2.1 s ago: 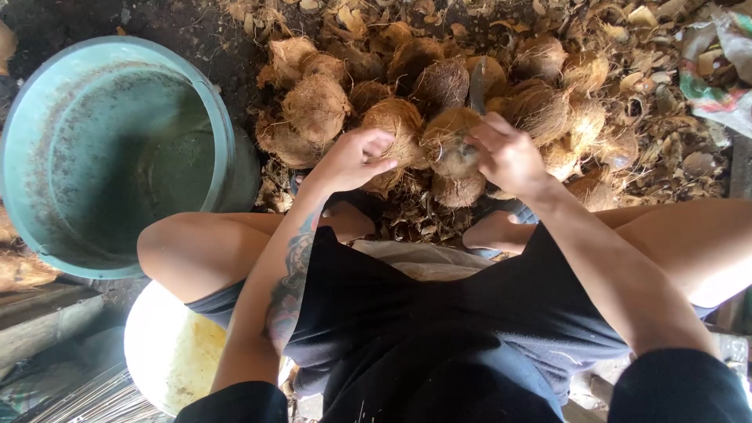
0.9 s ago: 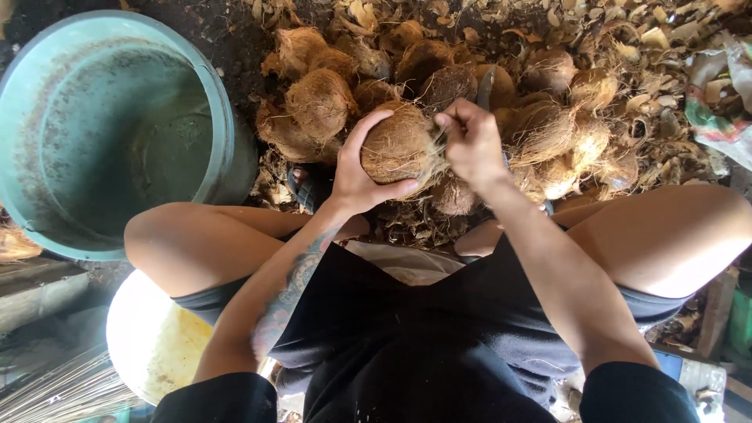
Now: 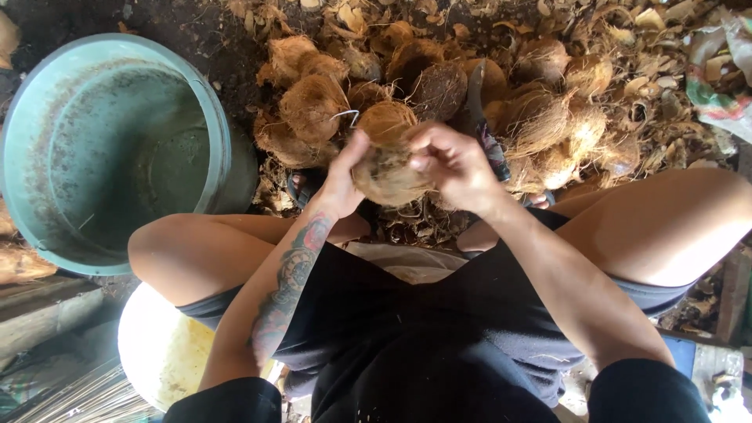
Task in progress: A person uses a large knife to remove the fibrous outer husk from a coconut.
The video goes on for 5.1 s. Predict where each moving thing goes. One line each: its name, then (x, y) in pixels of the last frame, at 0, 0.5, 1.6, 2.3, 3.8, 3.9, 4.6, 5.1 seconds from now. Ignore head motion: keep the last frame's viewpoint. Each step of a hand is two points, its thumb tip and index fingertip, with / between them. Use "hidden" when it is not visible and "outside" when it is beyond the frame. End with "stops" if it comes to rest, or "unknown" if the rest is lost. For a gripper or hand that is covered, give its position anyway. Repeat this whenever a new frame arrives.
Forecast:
brown fibrous coconut: (391, 172) (395, 166) (381, 177) (372, 158) (385, 164) (387, 165) (401, 171) (386, 181)
bunch of coconut husk fibers: hidden (426, 106) (538, 27) (497, 51) (363, 88) (359, 107) (416, 51) (358, 85)
left hand: (368, 134)/(388, 127) (385, 144)/(389, 130) (351, 159)/(390, 137) (340, 123)/(375, 126) (358, 129)/(390, 127) (360, 131)/(390, 128) (410, 191)/(409, 131) (397, 162)/(394, 140)
right hand: (410, 162)/(405, 158) (437, 115)/(425, 116) (542, 43)/(525, 66) (498, 70)/(510, 55) (391, 132)/(392, 151) (398, 126)/(392, 149) (488, 117)/(446, 89) (369, 160)/(382, 166)

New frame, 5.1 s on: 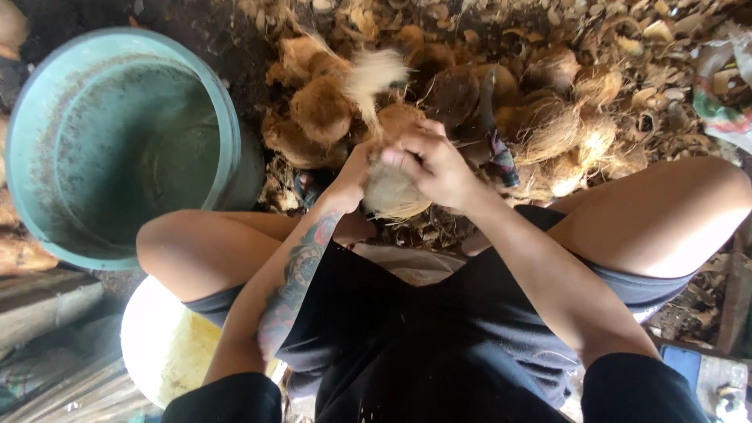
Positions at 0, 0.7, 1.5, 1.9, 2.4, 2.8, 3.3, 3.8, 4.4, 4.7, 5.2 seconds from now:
brown fibrous coconut: (397, 182) (411, 172) (399, 176) (393, 170) (385, 148) (403, 169) (393, 155) (393, 153) (397, 156) (392, 164) (383, 155)
bunch of coconut husk fibers: (374, 85) (509, 68) (451, 126) (449, 130) (495, 90) (418, 120) (452, 59) (475, 97) (463, 98) (408, 127) (461, 120)
left hand: (408, 163)/(405, 141) (405, 181)/(412, 131) (348, 209)/(400, 142) (351, 177)/(383, 127) (357, 130)/(379, 122) (399, 135)/(396, 129) (380, 118)/(384, 119) (372, 126)/(384, 126) (383, 126)/(381, 119) (394, 124)/(379, 122) (353, 120)/(370, 118)
right hand: (382, 160)/(394, 167) (510, 75)/(492, 61) (427, 137)/(421, 133) (424, 172)/(427, 146) (472, 94)/(482, 120) (434, 165)/(410, 150) (414, 164)/(392, 141) (468, 112)/(461, 123) (453, 118)/(448, 99) (414, 157)/(393, 145) (431, 127)/(429, 118)

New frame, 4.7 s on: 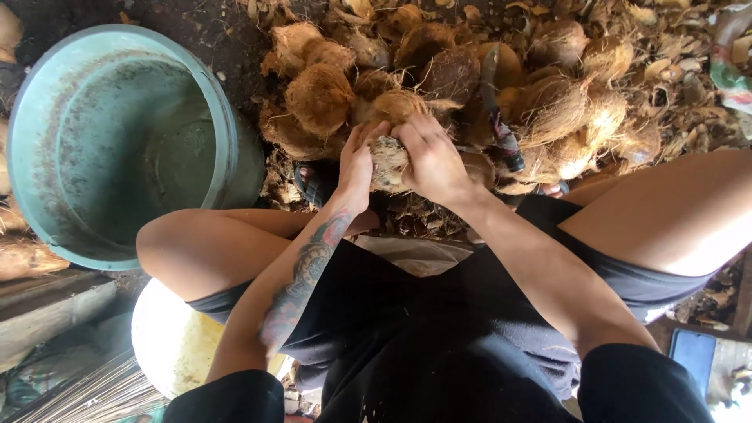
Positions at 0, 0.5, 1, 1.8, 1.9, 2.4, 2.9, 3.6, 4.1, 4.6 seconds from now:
brown fibrous coconut: (394, 156) (384, 147) (385, 148) (391, 155) (392, 161) (398, 160) (387, 143) (384, 137) (392, 153) (379, 132)
bunch of coconut husk fibers: (409, 118) (465, 108) (433, 122) (462, 94) (477, 86) (450, 98) (444, 120) (470, 102) (474, 99) (591, 34)
left hand: (394, 115)/(380, 112) (352, 112)/(369, 109) (359, 119)/(381, 120) (352, 159)/(388, 125) (373, 143)/(391, 127) (383, 134)/(387, 123) (341, 118)/(385, 115) (337, 121)/(372, 110) (364, 128)/(389, 122) (389, 141)/(356, 97)
right hand: (417, 148)/(394, 137) (433, 117)/(430, 108) (419, 138)/(414, 126) (461, 129)/(467, 107) (476, 109)/(478, 87) (445, 130)/(445, 111) (440, 142)/(427, 123) (446, 103)/(440, 104) (451, 104)/(439, 108) (562, 66)/(557, 28)

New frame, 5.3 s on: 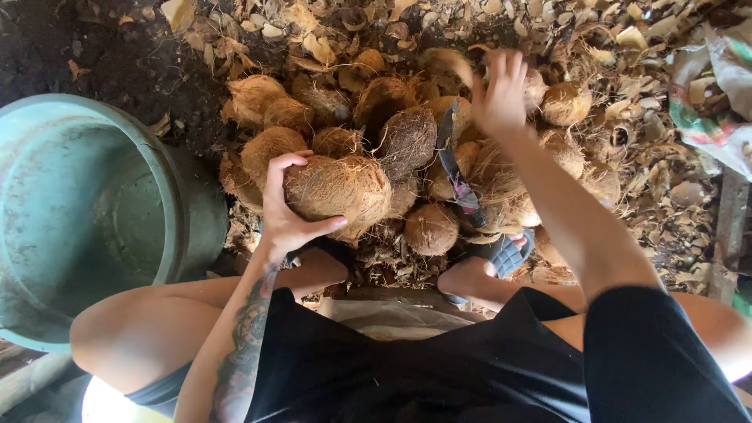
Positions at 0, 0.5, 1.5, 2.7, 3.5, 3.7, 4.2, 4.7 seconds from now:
brown fibrous coconut: (322, 189) (311, 207) (309, 215) (321, 213) stops
large curved knife with wrapped handle: (449, 162) (452, 160) (414, 265) (404, 302) (380, 309) (385, 313) (372, 289) (368, 282)
left hand: (342, 219)/(305, 161) (334, 227)/(280, 168) (315, 224)/(290, 173) (293, 189)/(299, 177) (301, 191)/(301, 179) stops
right hand: (484, 76)/(487, 57) (448, 211)/(473, 174) (395, 290)/(402, 294) (418, 370)/(393, 341) (401, 347)/(381, 360) (386, 315)/(380, 316) (380, 298)/(387, 332) (380, 292)/(378, 298)

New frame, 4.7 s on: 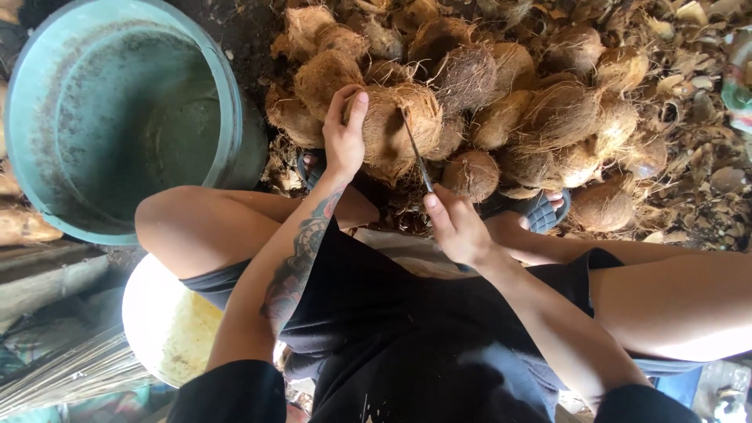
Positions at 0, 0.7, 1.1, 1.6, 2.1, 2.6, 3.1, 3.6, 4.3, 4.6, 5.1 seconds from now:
brown fibrous coconut: (378, 126) (382, 127) (380, 126) (381, 127) (381, 127) (384, 127) (384, 129) (378, 130) (368, 120) (365, 117) (373, 120)
large curved knife with wrapped handle: (425, 180) (443, 208) (453, 193) (450, 207) (452, 217) (429, 178) (412, 182) (439, 130) (516, 100) (545, 106) (448, 153)
round coconut shell piece: hidden hidden hidden hidden hidden hidden hidden (418, 139) (484, 83) (518, 87) (513, 85)
left hand: (365, 95)/(364, 88) (362, 96)/(361, 91) (363, 95)/(363, 89) (362, 97)/(363, 89) (363, 98)/(363, 93) (364, 96)/(363, 93) (363, 101)/(359, 92) (376, 111)/(373, 89) (351, 82)/(355, 81) (372, 102)/(347, 74) (357, 86)/(355, 103)
right hand: (436, 192)/(425, 209) (449, 263)/(429, 248) (464, 269)/(428, 247) (427, 223)/(418, 234) (432, 253)/(428, 252) (427, 207)/(419, 210) (419, 214)/(416, 194) (404, 163)/(426, 151) (496, 101)/(487, 108) (520, 94)/(526, 111) (461, 164)/(438, 185)

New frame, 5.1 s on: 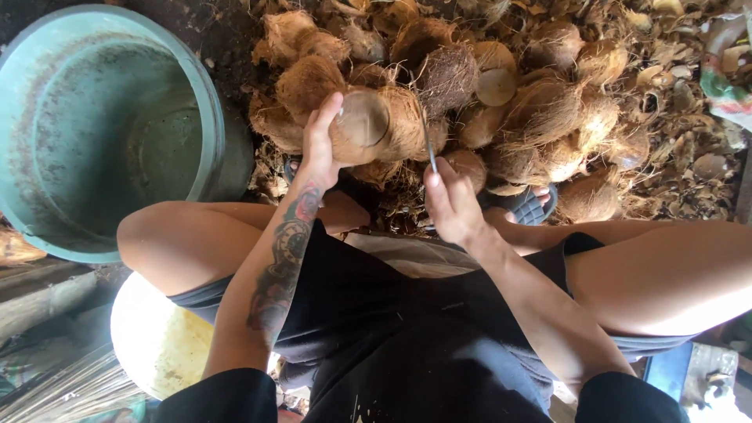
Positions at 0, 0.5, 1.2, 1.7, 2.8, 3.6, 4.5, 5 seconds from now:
large curved knife with wrapped handle: (431, 159) (422, 161) (415, 160) (435, 197) (495, 218) (460, 195) (412, 171) (428, 179)
left hand: (337, 94)/(337, 110) (337, 92)/(333, 104) (352, 93)/(346, 100) (348, 99)/(326, 106) (346, 105)/(349, 103) (352, 108)/(334, 111) (362, 105)/(342, 105) (355, 97)/(345, 99)
right hand: (444, 169)/(424, 190) (416, 165)/(418, 181) (418, 172)/(423, 194) (431, 223)/(426, 208) (485, 291)/(444, 242) (446, 225)/(448, 209) (414, 182)/(414, 196) (450, 158)/(409, 199)

